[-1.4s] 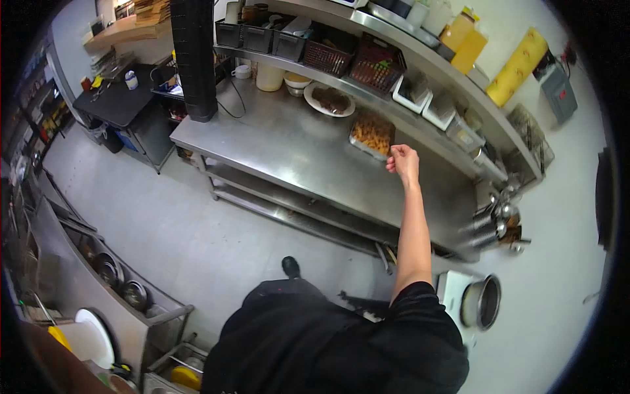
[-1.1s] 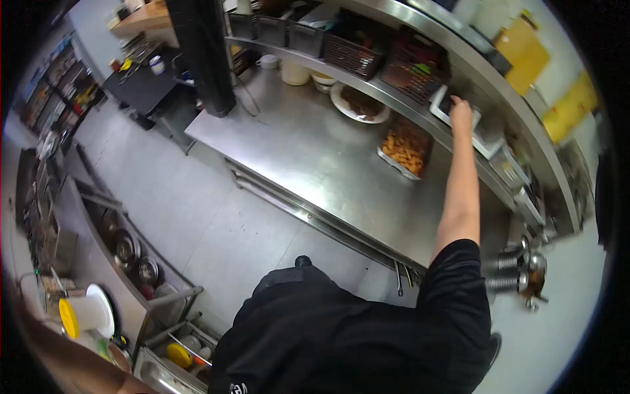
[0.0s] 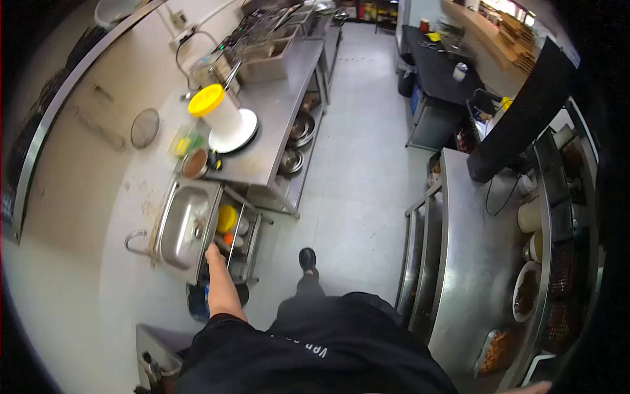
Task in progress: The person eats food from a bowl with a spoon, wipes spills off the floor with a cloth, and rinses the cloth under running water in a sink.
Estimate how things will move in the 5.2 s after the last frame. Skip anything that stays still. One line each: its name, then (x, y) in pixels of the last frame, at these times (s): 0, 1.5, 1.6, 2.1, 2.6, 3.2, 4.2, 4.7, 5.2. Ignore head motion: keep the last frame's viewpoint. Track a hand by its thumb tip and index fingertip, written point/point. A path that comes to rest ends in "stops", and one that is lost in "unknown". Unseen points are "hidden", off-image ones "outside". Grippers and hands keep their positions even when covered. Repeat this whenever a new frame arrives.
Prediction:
steel bowl of brown stew: (196, 164) (238, 130) (272, 105) (385, 47) (414, 31) (431, 25) (441, 10) (437, 10) (427, 5)
large metal spoon: hidden (494, 65) (463, 54) (410, 55) (428, 47) (447, 45) (458, 15) (455, 23) (447, 20)
left hand: (212, 239)/(213, 243) (229, 159)/(230, 158) (259, 136)/(258, 136) (364, 82)/(357, 75) (398, 59)/(395, 54) (416, 46)/(415, 45) (427, 17)/(425, 22) (424, 18)/(422, 22) (414, 22)/(410, 22)

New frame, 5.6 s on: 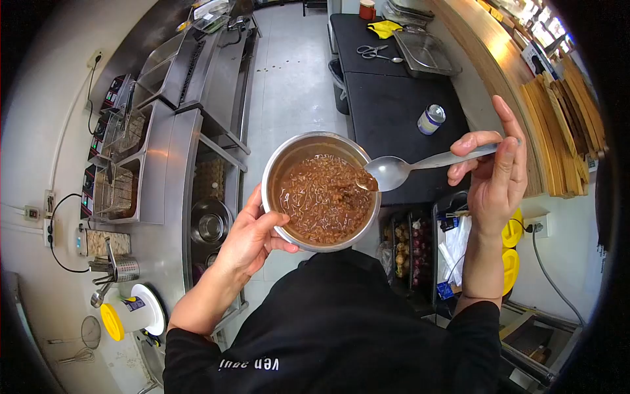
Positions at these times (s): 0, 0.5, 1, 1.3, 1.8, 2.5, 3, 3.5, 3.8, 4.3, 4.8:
steel bowl of brown stew: (322, 192) (311, 198) (299, 256) (290, 307) (312, 312) outside outside outside outside outside outside
large metal spoon: (418, 165) (404, 167) (405, 351) outside (331, 368) outside outside outside outside outside outside
grey and yellow cloth: (151, 340) (151, 340) (151, 340) (151, 340) (151, 340) (151, 340) (151, 340) (151, 340) (151, 340) (151, 340) (187, 315)
left hand: (284, 218)/(280, 180) (273, 224)/(269, 185) (243, 278)/(250, 226) (233, 316)/(246, 271) (267, 324)/(279, 293) outside outside outside outside outside outside
right hand: (517, 141)/(493, 100) (505, 139)/(477, 95) (580, 188)/(518, 87) unknown

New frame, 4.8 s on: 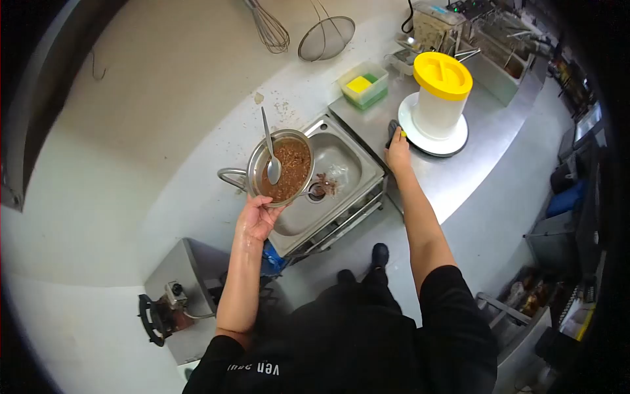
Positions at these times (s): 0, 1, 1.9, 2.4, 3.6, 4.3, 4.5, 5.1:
steel bowl of brown stew: (281, 168) (327, 119) (330, 114) (329, 118) (400, 191) (439, 388) outside (486, 355)
large metal spoon: (270, 149) (323, 100) (327, 94) (328, 97) (420, 170) (470, 392) outside (499, 360)
grey and yellow cloth: (395, 133) (353, 133) (350, 138) (403, 154) (426, 292) (382, 337) (388, 311) (440, 260)
left hand: (269, 198)/(272, 185) (318, 146)/(317, 138) (314, 142)/(317, 137) (309, 143)/(312, 134) (355, 173)/(374, 161) (426, 357)/(459, 352) (443, 378)/(468, 371) (481, 269)/(484, 263)
right hand: (386, 145)/(398, 128) (364, 117)/(353, 114) (358, 122)/(354, 117) (420, 154)/(417, 149) (433, 289)/(430, 275) (384, 350)/(397, 349) (397, 332)/(404, 328) (444, 279)/(451, 270)

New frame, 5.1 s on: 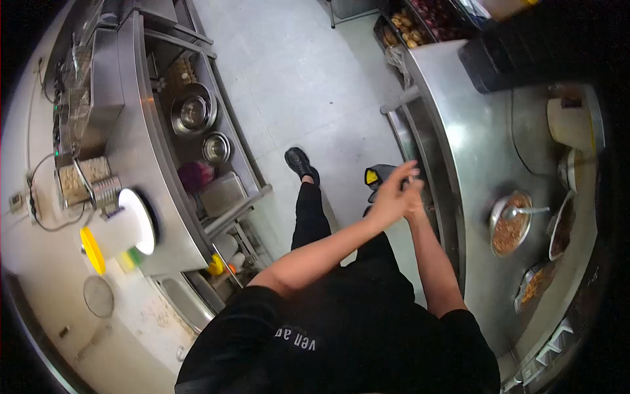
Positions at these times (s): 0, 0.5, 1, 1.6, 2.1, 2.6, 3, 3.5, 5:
grey and yellow cloth: (379, 178) (334, 108) (328, 103) (287, 108) (216, 18) outside outside outside hidden
left hand: (420, 184)/(412, 165) (285, 122)/(285, 123) (279, 112)/(279, 112) (266, 109)/(281, 108) (196, 13)/(210, 10) outside outside unknown
right hand: (401, 184)/(394, 173) (338, 105)/(339, 99) (326, 110)/(326, 104) (290, 92)/(283, 98) (230, 9)/(225, 12) outside outside outside unknown

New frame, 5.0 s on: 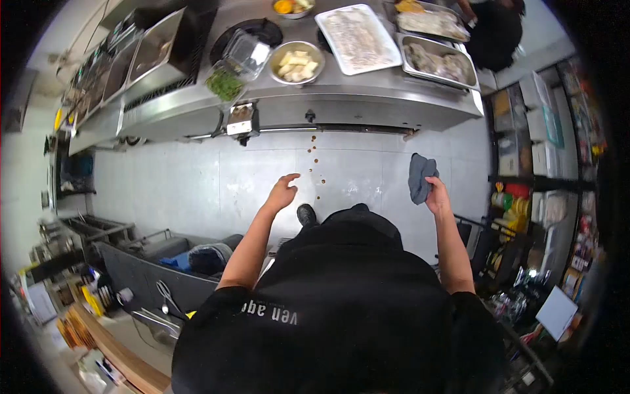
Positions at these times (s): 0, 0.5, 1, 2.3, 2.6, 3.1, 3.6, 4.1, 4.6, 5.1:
grey and yellow cloth: (422, 177) (360, 149) (324, 141) (325, 127) (320, 126) (314, 129) (305, 143) (301, 150) (306, 144) (308, 139)
left hand: (293, 188)/(297, 175) (261, 207)/(257, 203) (290, 231)/(282, 235) (329, 178)/(327, 177) (327, 177)/(326, 175) (326, 177)/(324, 175) stops
right hand: (429, 176)/(422, 169) (363, 140)/(355, 142) (320, 138)/(317, 138) (324, 127)/(325, 122) (320, 125)/(322, 119) (314, 128)/(315, 124) (304, 143)/(301, 139) (304, 147)/(301, 150) (308, 143)/(308, 143) (301, 137)/(300, 136)

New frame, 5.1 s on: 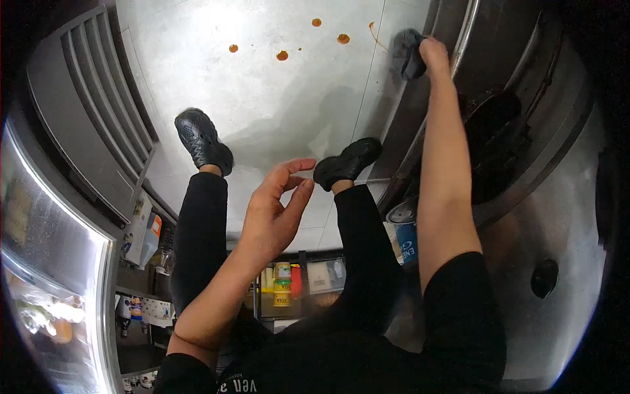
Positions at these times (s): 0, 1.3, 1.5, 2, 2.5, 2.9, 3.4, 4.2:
grey and yellow cloth: (408, 54) (352, 31) (405, 44) (303, 20) (310, 89) (291, 66) (258, 48) (333, 124)
left hand: (309, 186)/(312, 168) (291, 193)/(295, 170) (285, 195)/(288, 171) (274, 196)/(278, 172) (247, 197)/(250, 171) (225, 196)/(227, 169) (184, 185)/(187, 159) (233, 210)/(233, 191)
right hand: (422, 44)/(419, 38) (370, 24)/(364, 23) (415, 30)/(407, 31) (308, 14)/(317, 9) (319, 84)/(322, 74) (290, 73)/(316, 55) (256, 61)/(263, 37) (342, 125)/(327, 119)

